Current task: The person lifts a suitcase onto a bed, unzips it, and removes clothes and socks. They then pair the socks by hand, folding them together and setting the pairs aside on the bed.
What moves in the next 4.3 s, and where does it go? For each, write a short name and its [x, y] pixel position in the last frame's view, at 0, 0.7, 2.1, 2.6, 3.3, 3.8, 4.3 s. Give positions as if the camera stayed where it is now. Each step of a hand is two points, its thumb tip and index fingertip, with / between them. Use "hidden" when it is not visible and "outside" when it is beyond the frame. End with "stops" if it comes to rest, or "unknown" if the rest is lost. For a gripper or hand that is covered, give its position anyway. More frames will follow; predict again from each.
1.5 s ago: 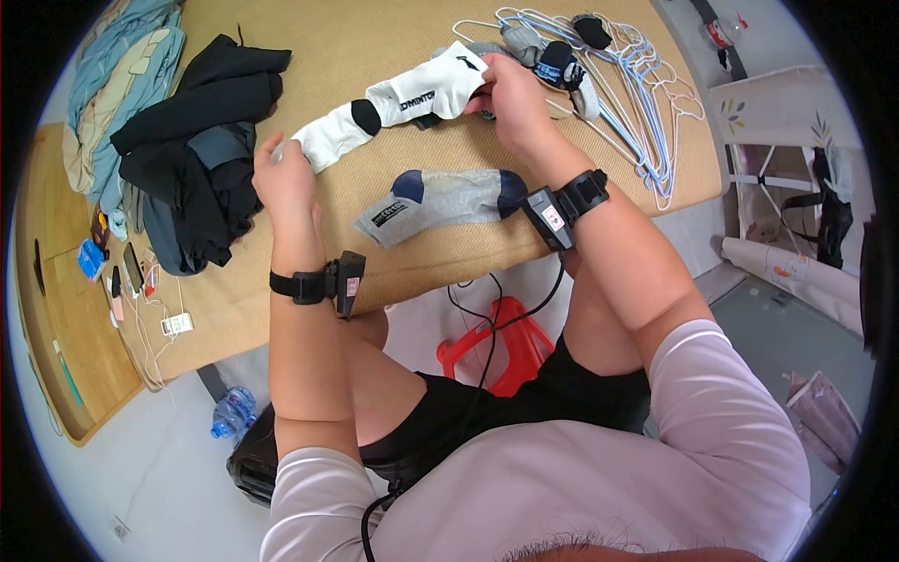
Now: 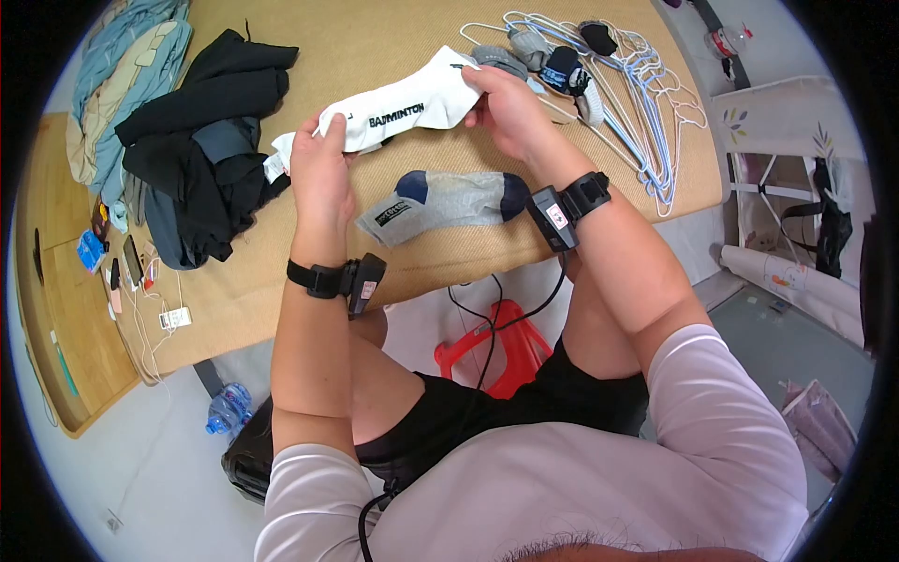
white socks with BADMINTON lettering: [400, 107] [390, 113] [394, 126] [398, 132] [394, 129] [407, 136] [425, 141]
left hand: [327, 117]/[342, 113] [293, 128]/[319, 113] [331, 121]/[316, 120] [398, 143]/[395, 144] [414, 149]/[414, 138] [421, 141]/[416, 142] [423, 141]/[417, 136]
right hand: [468, 70]/[453, 79] [470, 73]/[455, 80] [434, 110]/[423, 100] [437, 137]/[434, 127] [423, 157]/[424, 133] [426, 147]/[428, 131] [431, 145]/[435, 133]

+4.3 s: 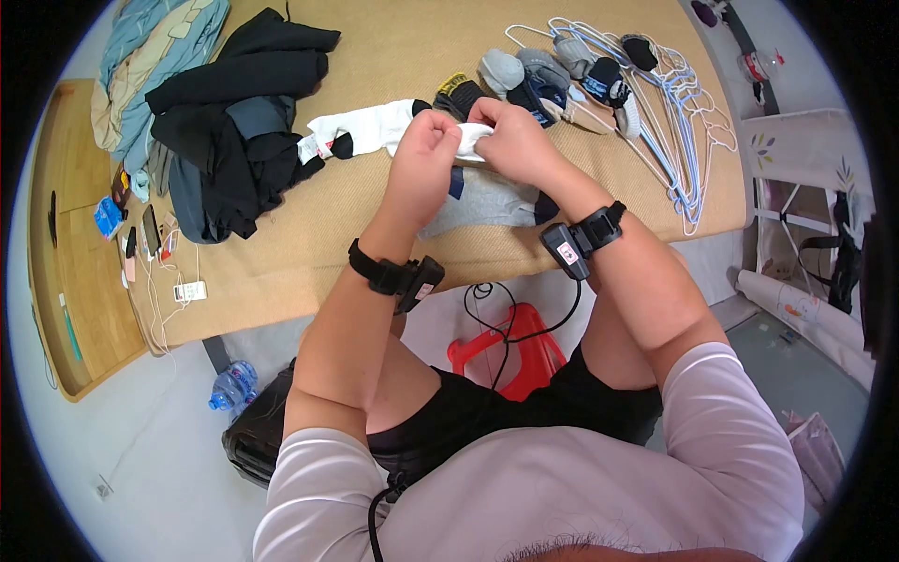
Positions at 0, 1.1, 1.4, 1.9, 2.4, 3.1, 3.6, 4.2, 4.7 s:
white socks with BADMINTON lettering: [468, 138] [460, 133] [451, 130] [453, 128] [448, 128] [448, 127] [418, 309] [486, 148] [430, 118]
left hand: [467, 137]/[461, 131] [461, 136]/[456, 122] [446, 133]/[433, 118] [448, 128]/[445, 116] [437, 129]/[430, 112] [443, 119]/[458, 111] [418, 311]/[410, 274] [455, 120]/[496, 119] [419, 107]/[435, 95]
right hand: [473, 142]/[478, 130] [474, 136]/[474, 121] [457, 138]/[462, 119] [465, 135]/[467, 113] [460, 128]/[453, 118] [464, 116]/[447, 107] [441, 285]/[412, 266] [507, 133]/[499, 132] [481, 121]/[477, 125]

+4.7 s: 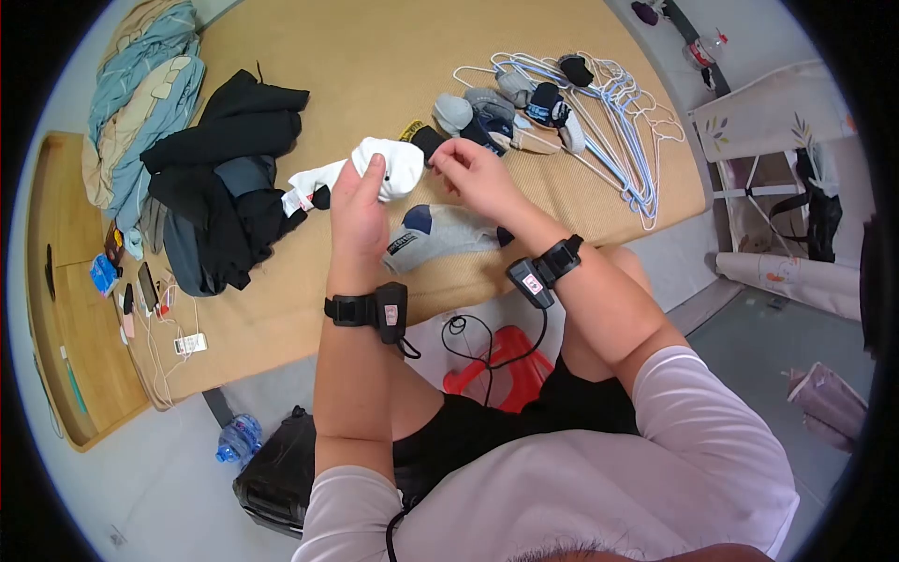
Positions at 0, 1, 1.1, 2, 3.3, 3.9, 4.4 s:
white socks with BADMINTON lettering: [392, 166] [422, 147] [421, 149] [422, 144] [422, 177] [434, 162] [463, 167]
left hand: [381, 157]/[394, 145] [372, 171]/[374, 158] [365, 171]/[363, 160] [348, 156]/[358, 146] [392, 162]/[396, 136] [380, 161]/[382, 147] [435, 212]/[426, 203]
right hand: [436, 162]/[433, 166] [489, 117]/[481, 121] [487, 119]/[479, 123] [507, 107]/[498, 112] [480, 129]/[473, 130] [500, 118]/[479, 115] [487, 115]/[477, 114]

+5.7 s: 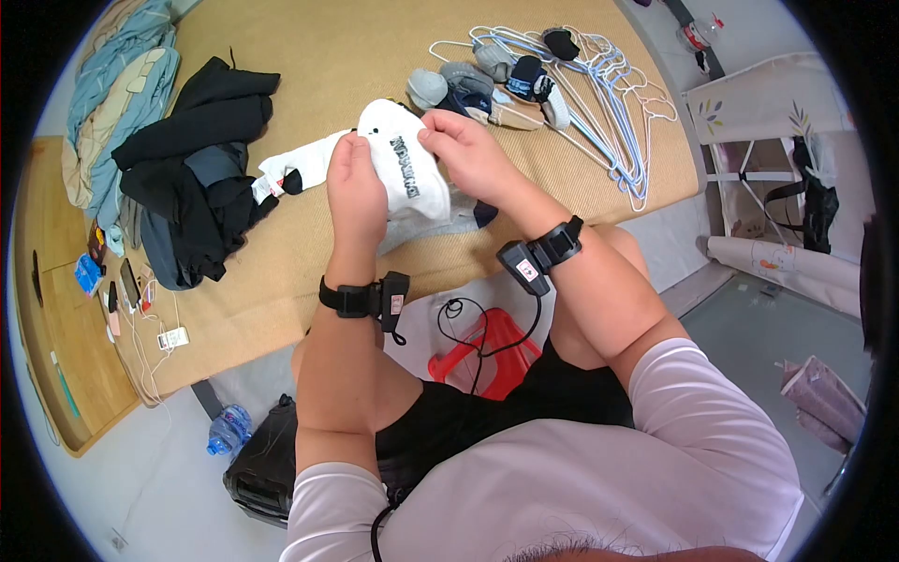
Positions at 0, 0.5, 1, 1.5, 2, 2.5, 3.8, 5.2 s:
white socks with BADMINTON lettering: [402, 159] [423, 178] [404, 163] [424, 147] [403, 145] [395, 153] [419, 153] [401, 145]
left hand: [356, 137]/[379, 135] [372, 134]/[387, 129] [348, 135]/[350, 131] [365, 136]/[383, 139] [385, 143]/[393, 139] [376, 142]/[383, 137] [420, 167]/[415, 162] [400, 161]/[392, 136]
right hand: [420, 134]/[418, 146] [418, 144]/[411, 156] [418, 157]/[415, 149] [432, 123]/[432, 108] [430, 141]/[428, 95] [433, 136]/[424, 122] [429, 160]/[428, 141] [416, 154]/[421, 134]

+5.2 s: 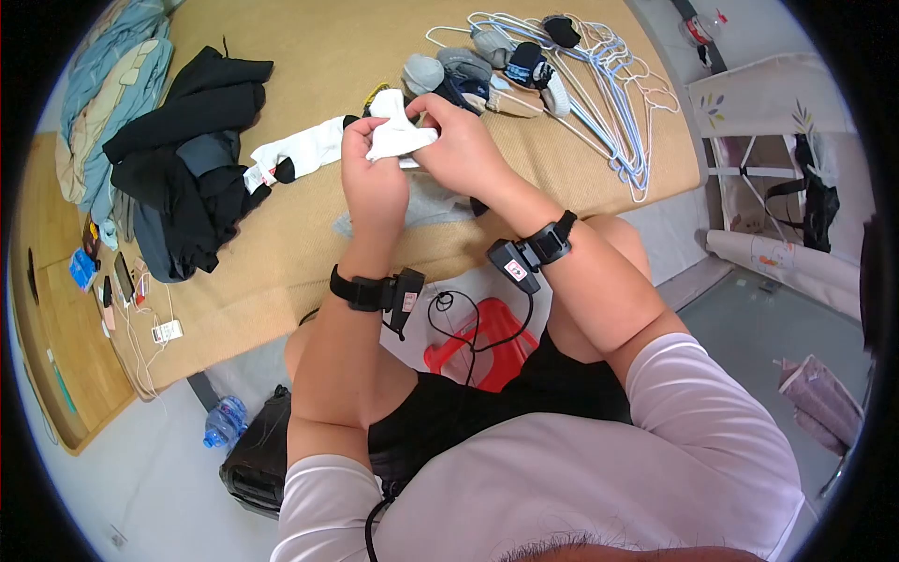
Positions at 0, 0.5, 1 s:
white socks with BADMINTON lettering: [396, 131] [406, 131] [411, 144]
left hand: [395, 147]/[386, 121] [397, 141]/[384, 125] [385, 137]/[404, 121]
right hand: [411, 140]/[417, 119] [416, 135]/[410, 119] [422, 123]/[419, 114]

